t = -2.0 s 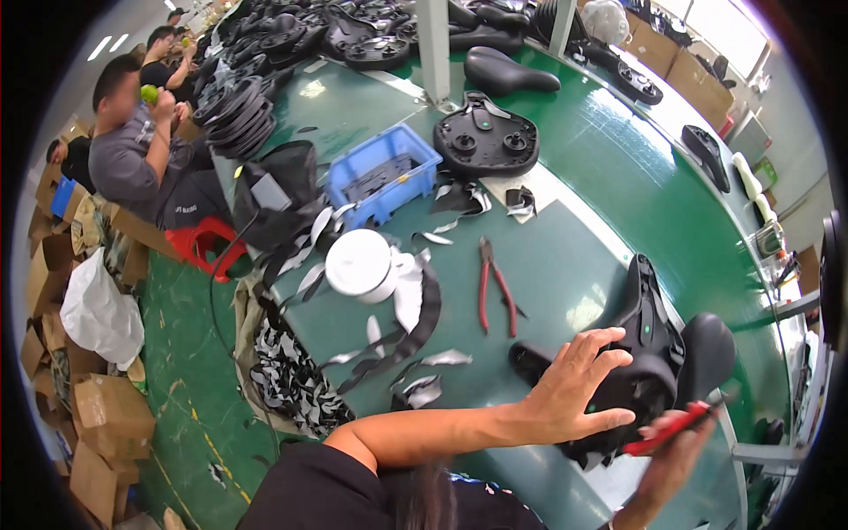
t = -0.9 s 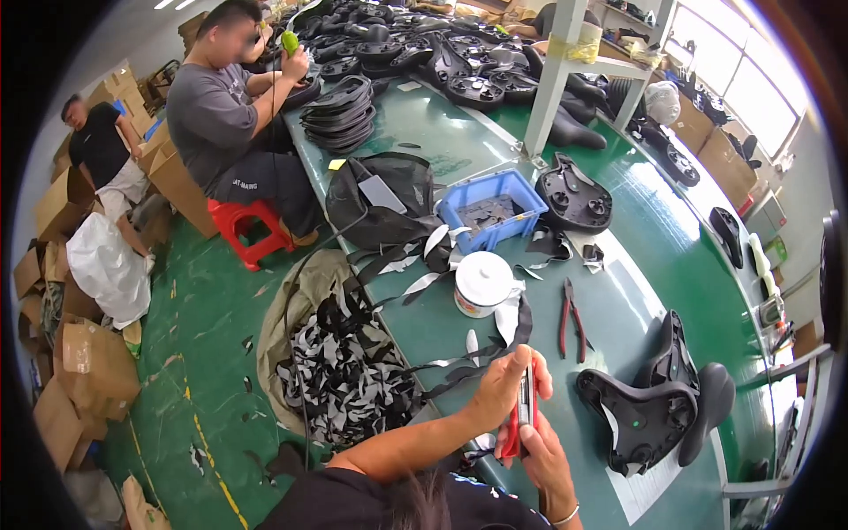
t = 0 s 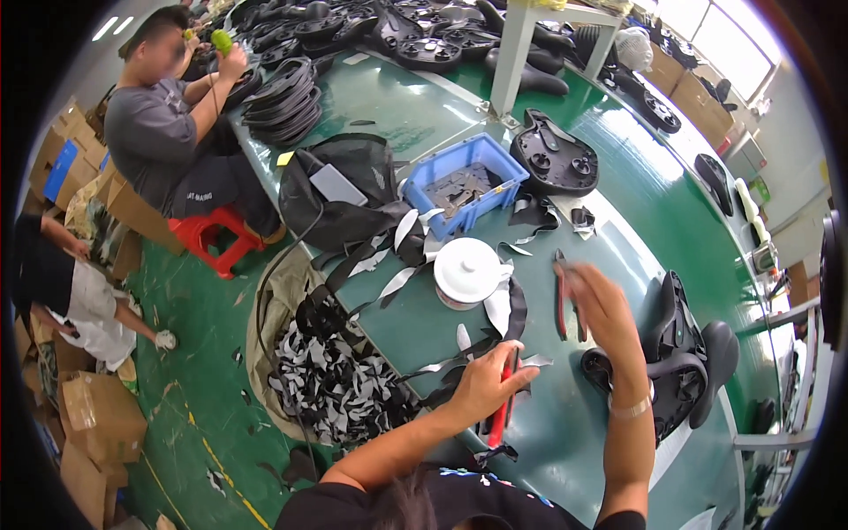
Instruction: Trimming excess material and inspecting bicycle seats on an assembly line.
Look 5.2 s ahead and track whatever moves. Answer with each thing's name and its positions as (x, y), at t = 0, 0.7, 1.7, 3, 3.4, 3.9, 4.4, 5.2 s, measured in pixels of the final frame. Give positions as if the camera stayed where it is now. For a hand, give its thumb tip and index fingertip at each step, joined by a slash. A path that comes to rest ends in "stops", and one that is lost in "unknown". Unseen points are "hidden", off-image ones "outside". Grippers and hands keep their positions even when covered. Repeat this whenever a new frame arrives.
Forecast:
red utility knife: (502, 401) (520, 409) stops
white lidded enamel mug: (468, 273) (462, 297) (451, 296) stops
clear plastic blade case: hidden hidden (567, 376) (574, 440) (563, 395) (539, 288) stops
long steel knife blade: hidden hidden hidden (598, 450) (637, 430) (617, 405) (583, 386) (575, 418)
left hand: (529, 367)/(518, 362) (473, 332)/(431, 276) (552, 370)/(560, 344) (561, 448)/(561, 428) (573, 403)/(545, 402) (556, 307)/(562, 284) (593, 399)/(593, 398) (582, 438)/(581, 437)
right hand: (574, 284)/(564, 271) (497, 249)/(497, 243) (587, 393)/(593, 365) (598, 455)/(611, 454) (662, 444)/(657, 445) (631, 430)/(621, 429) (594, 431)/(588, 424) (557, 465)/(557, 454)

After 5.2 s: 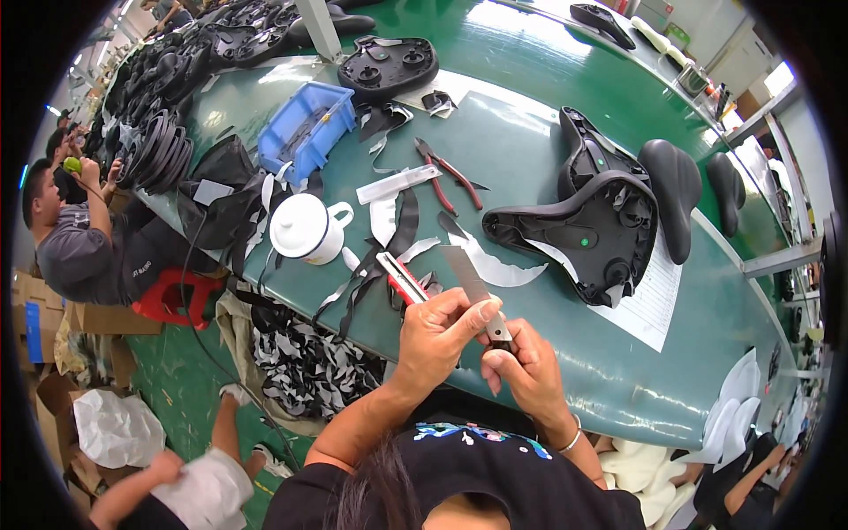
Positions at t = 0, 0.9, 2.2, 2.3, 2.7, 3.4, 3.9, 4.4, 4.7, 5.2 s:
red utility knife: (404, 282) (422, 317) (465, 341) (471, 337) (699, 283) (697, 167) (767, 202) (615, 355) (568, 344) (564, 360)
long steel knife blade: (474, 289) (516, 280) hidden hidden hidden hidden hidden hidden hidden hidden
black bicycle seat: (725, 189) (725, 189) (725, 189) (725, 189) (725, 189) (688, 134) (731, 129) (511, 330) (487, 353) (485, 335)
left hand: (489, 307)/(495, 308) (430, 299)/(394, 282) (432, 318)/(458, 298) (441, 305)/(469, 299) (561, 327)/(556, 293) (532, 316)/(522, 319) (539, 298)/(533, 300) (494, 290)/(491, 264) (520, 302)/(510, 279) (519, 340)/(501, 342)
right hand: (485, 350)/(482, 338) (535, 318)/(517, 334) (488, 363)/(491, 322) (492, 369)/(491, 326) (703, 297)/(680, 275) (680, 172)/(692, 178) (747, 200)/(739, 205) (603, 344)/(601, 337) (556, 350)/(565, 330) (556, 388)/(579, 338)

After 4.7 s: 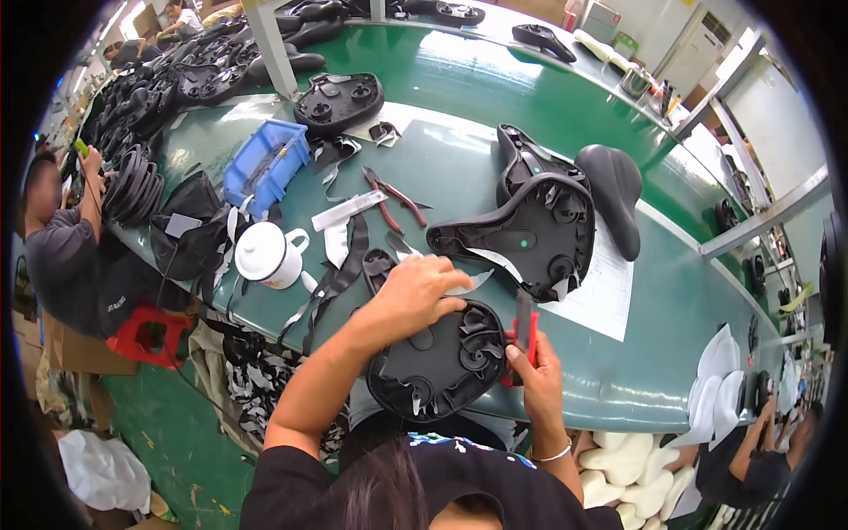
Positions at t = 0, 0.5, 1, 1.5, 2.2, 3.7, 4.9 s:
red utility knife: (522, 342) (519, 360) (518, 365) (534, 369) (511, 374) (520, 326) (515, 367)
black bicycle seat: (435, 347) (427, 333) (420, 332) (421, 337) (425, 324) (421, 320) (423, 304)
black and white trim strip: hidden hidden hidden hidden hidden (479, 275) (443, 241)
left hand: (469, 306)/(458, 287) (474, 343)/(457, 346) (471, 346)/(453, 353) (473, 341)/(451, 348) (464, 345)/(441, 352) (488, 294)/(461, 297) (430, 205)/(431, 209)
right hand: (512, 350)/(519, 331) (518, 387)/(533, 336) (520, 402)/(522, 350) (531, 406)/(537, 348) (523, 410)/(523, 379) (533, 352)/(528, 322) (521, 380)/(523, 349)

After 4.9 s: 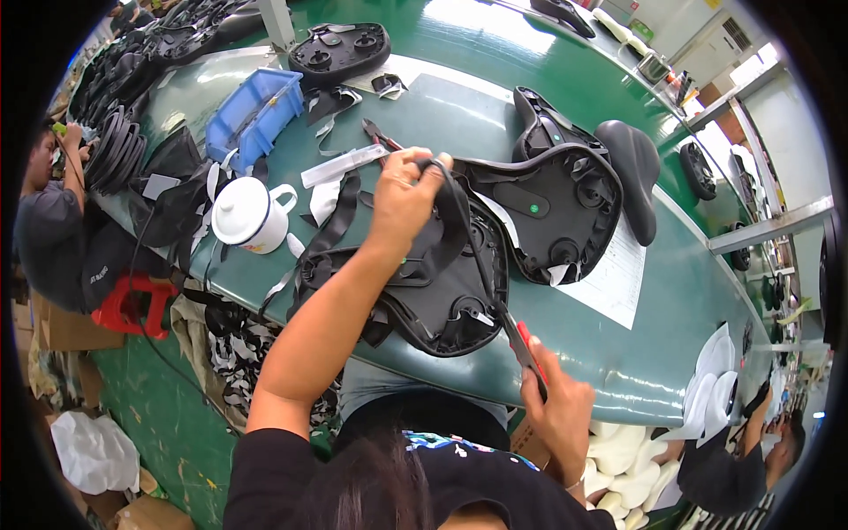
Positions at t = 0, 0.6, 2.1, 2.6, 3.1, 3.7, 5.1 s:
red utility knife: (526, 352) (543, 340) (582, 325) (557, 320) (532, 385) (564, 266) (543, 289)
black bicycle seat: (547, 208) (547, 208) (504, 279) (441, 294) (426, 323) (467, 342) (476, 346)
black bicycle seat: (431, 278) (354, 8) stops
black and white trim strip: (453, 205) (414, 246) (422, 306) hidden hidden hidden hidden
left hand: (442, 164)/(441, 169) (425, 281)/(428, 231) (444, 312)/(438, 285) (460, 232)/(447, 222) (400, 261)/(391, 258) (524, 330)/(509, 288) (423, 246)/(457, 282)
right hand: (531, 367)/(536, 334) (563, 368)/(554, 339) (550, 331)/(567, 314) (558, 337)/(552, 304) (516, 403)/(535, 363) (546, 296)/(559, 255) (570, 308)/(546, 285)

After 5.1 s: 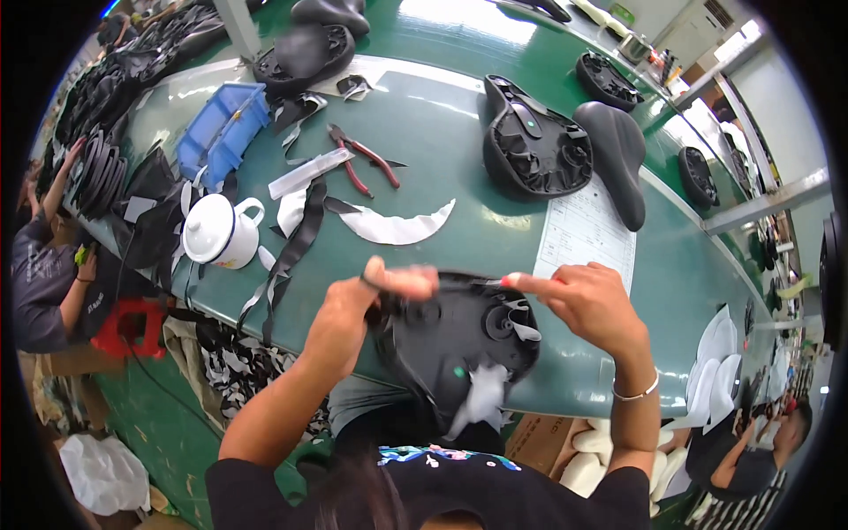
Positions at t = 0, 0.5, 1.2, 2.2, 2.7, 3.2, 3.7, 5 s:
red utility knife: (514, 282) (546, 343) (568, 389) (558, 73) (580, 210) (532, 292) (545, 345) (524, 329)
black bicycle seat: (453, 347) (412, 7) stops
black bicycle seat: (608, 81) (608, 81) (608, 81) (551, 39) (488, 153) (430, 293) (405, 320) (423, 330)
black and white trim strip: (431, 280) (392, 275) (402, 202) hidden hidden hidden hidden hidden
left hand: (367, 253)/(410, 287) (391, 252)/(390, 264) (420, 190)/(402, 165) (473, 209)/(462, 218) (387, 140)/(434, 153) (435, 220)/(427, 210) (374, 263)/(369, 244) (428, 211)/(414, 211)
right hand: (546, 300)/(516, 278) (564, 371)/(546, 334) (536, 407)/(555, 384) (546, 69)/(552, 66) (557, 230)/(560, 217) (541, 314)/(512, 285) (527, 354)/(555, 317) (536, 357)/(531, 313)

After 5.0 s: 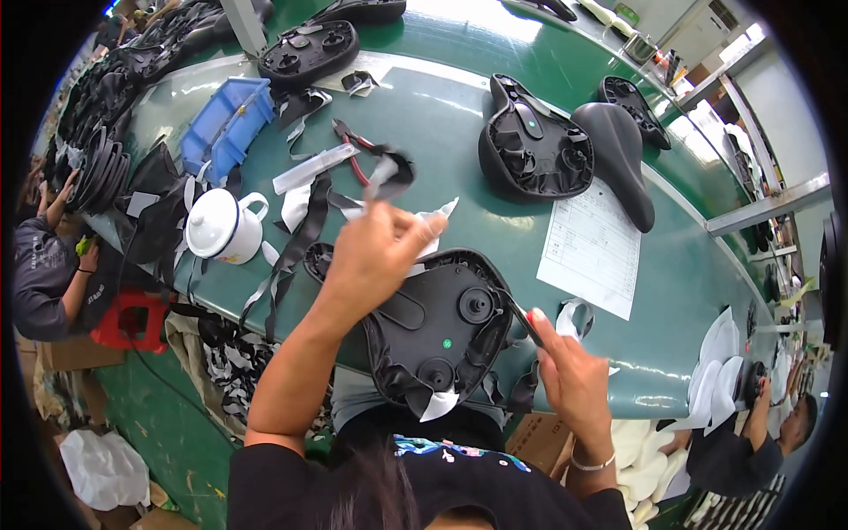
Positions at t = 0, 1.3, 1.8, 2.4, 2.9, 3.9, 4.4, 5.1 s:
red utility knife: (531, 326) (542, 315) (522, 346) (538, 346) (530, 378) (628, 141) (518, 59) (564, 302)
black bicycle seat: (431, 325) (427, 338) (438, 353) stops
black bicycle seat: (633, 110) (633, 110) (633, 110) (633, 110) (633, 110) (633, 110) (518, 37) (433, 268)
black and white trim strip: hidden (484, 288) (455, 260) (426, 293) (438, 247) (401, 225) hidden hidden
left hand: (438, 204)/(423, 205) (485, 297)/(483, 292) (441, 230)/(432, 231) (397, 234)/(380, 237) (384, 80)/(390, 141) (408, 121)/(422, 126) (458, 183)/(450, 185) (413, 218)/(419, 210)
right hand: (542, 355)/(539, 310) (535, 334)/(550, 292) (538, 373)/(532, 331) (555, 371)/(532, 332) (530, 406)/(534, 366) (604, 137)/(610, 134) (503, 58)/(512, 58) (550, 320)/(565, 274)

